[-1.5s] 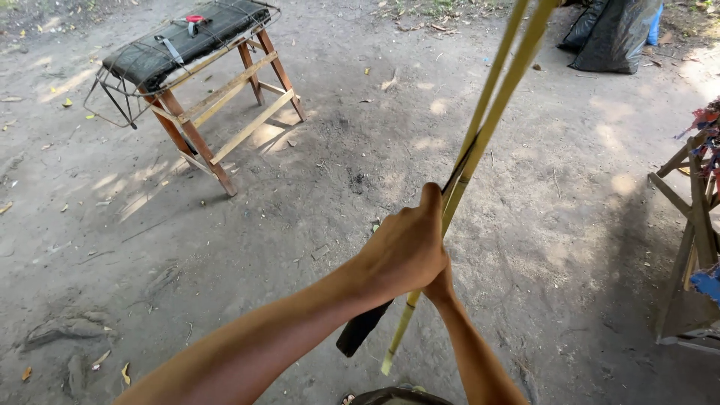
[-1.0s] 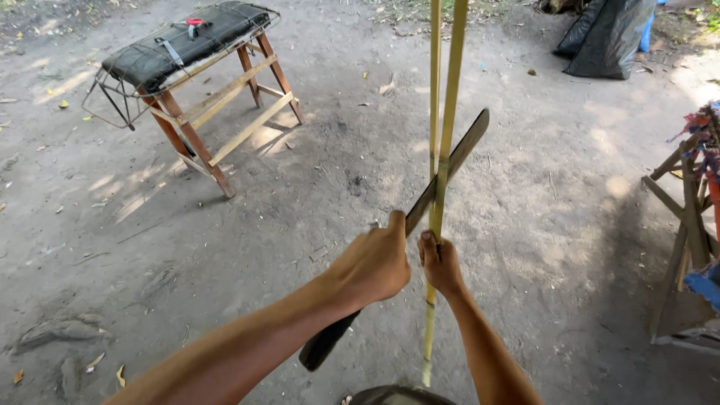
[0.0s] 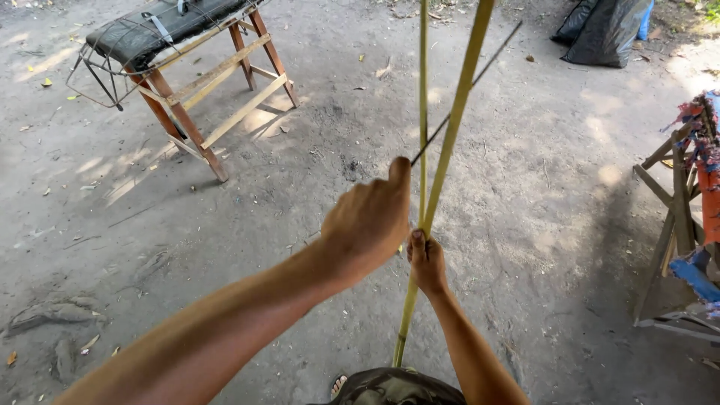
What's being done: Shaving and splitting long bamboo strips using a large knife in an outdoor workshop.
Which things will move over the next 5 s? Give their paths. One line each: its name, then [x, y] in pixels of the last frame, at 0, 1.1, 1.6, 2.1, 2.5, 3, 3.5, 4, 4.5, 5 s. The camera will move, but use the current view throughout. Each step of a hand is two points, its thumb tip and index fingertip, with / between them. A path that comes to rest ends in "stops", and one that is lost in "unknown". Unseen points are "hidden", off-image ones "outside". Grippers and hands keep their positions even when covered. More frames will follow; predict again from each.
large knife with black handle: [422, 152] [389, 173] [391, 175] [374, 179] [384, 218] [383, 223] [407, 269] [407, 324] [380, 319] [369, 334]
long yellow bamboo strip: [441, 174] [410, 171] [409, 177] [394, 188] [398, 198] [400, 208] [439, 207] [455, 214] [436, 206] [427, 188]
long bamboo strip with pale inner side: [423, 174] [398, 156] [392, 164] [379, 193] [379, 198] [386, 198] [430, 206] [443, 215] [423, 205] [417, 187]
left hand: [391, 213]/[402, 188] [376, 221]/[380, 204] [369, 226]/[366, 204] [355, 226]/[358, 203] [373, 265]/[368, 244] [384, 262]/[372, 234] [394, 297]/[400, 280] [400, 344]/[400, 334] [367, 350]/[374, 334] [360, 364]/[371, 345]
right hand: [419, 230]/[412, 256] [386, 256]/[378, 275] [378, 259]/[370, 277] [381, 263]/[377, 284] [385, 265]/[382, 276] [391, 264]/[385, 279] [430, 169]/[426, 166] [467, 161]/[448, 173] [449, 126]/[444, 142] [434, 100]/[434, 118]

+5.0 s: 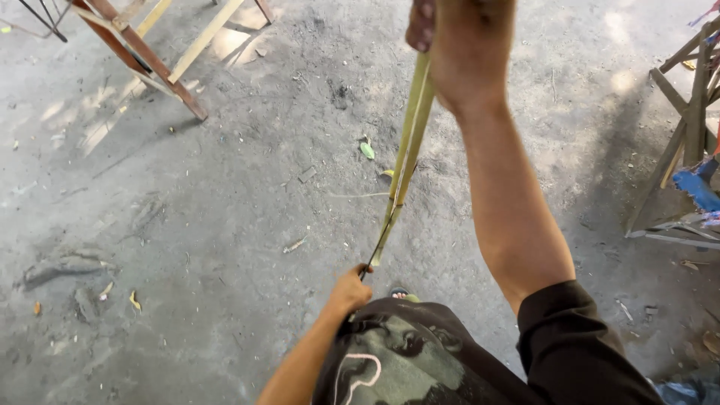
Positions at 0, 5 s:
long yellow bamboo strip: [424, 107] outside
long bamboo strip with pale inner side: [413, 107] outside
right hand: outside/[433, 8] outside

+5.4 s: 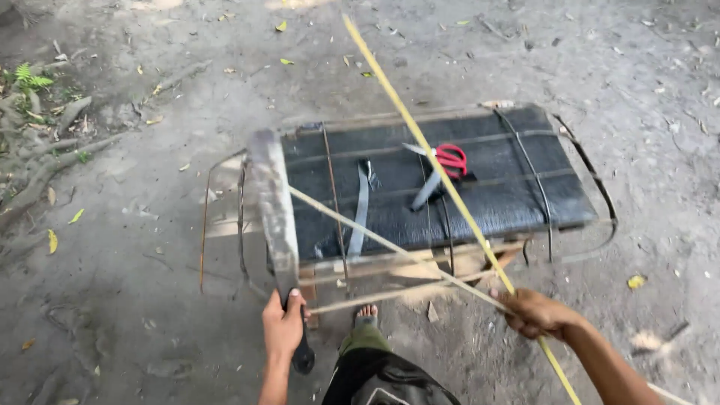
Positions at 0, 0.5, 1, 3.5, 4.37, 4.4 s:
large knife with black handle: [283, 253] [315, 225] [310, 224] hidden [252, 188] [249, 185]
long yellow bamboo strip: [478, 236] [448, 211] [453, 208] [549, 189] [497, 149] [499, 146]
long bamboo strip with pale inner side: [467, 288] [435, 269] [449, 266] [496, 248] [411, 215] [412, 215]
left hand: [294, 292]/[300, 291] [314, 246]/[310, 252] [301, 246]/[299, 262] unknown
right hand: [492, 295]/[513, 315] [483, 289]/[501, 305] [497, 285]/[515, 301] [579, 247]/[593, 272] [525, 253]/[547, 268] [530, 253]/[551, 269]

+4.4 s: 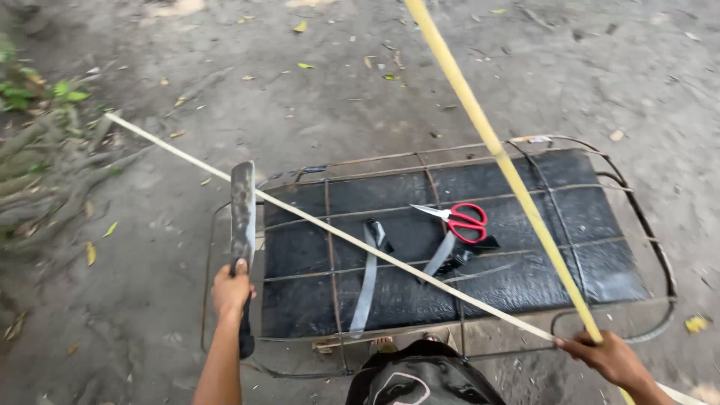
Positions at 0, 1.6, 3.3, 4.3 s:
large knife with black handle: [243, 247] [330, 283] [316, 223] [322, 271]
long yellow bamboo strip: [526, 202] [391, 212] [495, 203] [415, 214]
long bamboo strip with pale inner side: [422, 275] [388, 279] [359, 273] [277, 218]
left hand: [240, 261]/[239, 274] [317, 310]/[307, 322] [354, 255]/[347, 259] [321, 293]/[315, 306]
right hand: [556, 339]/[582, 362] [451, 308]/[475, 327] [533, 371]/[543, 388] [438, 307]/[440, 319]

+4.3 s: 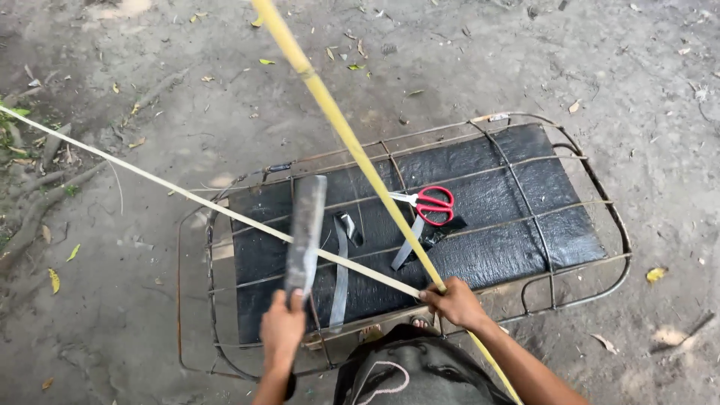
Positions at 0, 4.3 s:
long yellow bamboo strip: [388, 202] [565, 250]
right hand: [418, 291]/[422, 303] [468, 195]/[475, 176]

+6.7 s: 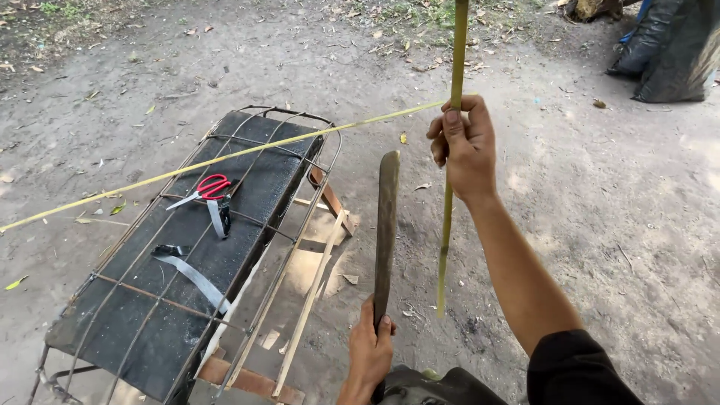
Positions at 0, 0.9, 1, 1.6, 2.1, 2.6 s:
large knife with black handle: [382, 270] [367, 272] [356, 292] [366, 274] [365, 294] [339, 340]
long bamboo strip with pale inner side: [453, 129] [438, 146] [456, 145] [456, 155] [444, 159] [463, 145]
left hand: [385, 317]/[378, 293] [367, 317]/[357, 295] [359, 325]/[353, 308] [366, 328]/[356, 301] [358, 343]/[353, 317] [343, 376]/[335, 347]
right hand: [449, 109]/[446, 113] [441, 140]/[419, 155] [462, 134]/[439, 148] [452, 155]/[429, 170] [443, 161]/[423, 177] [474, 126]/[451, 148]

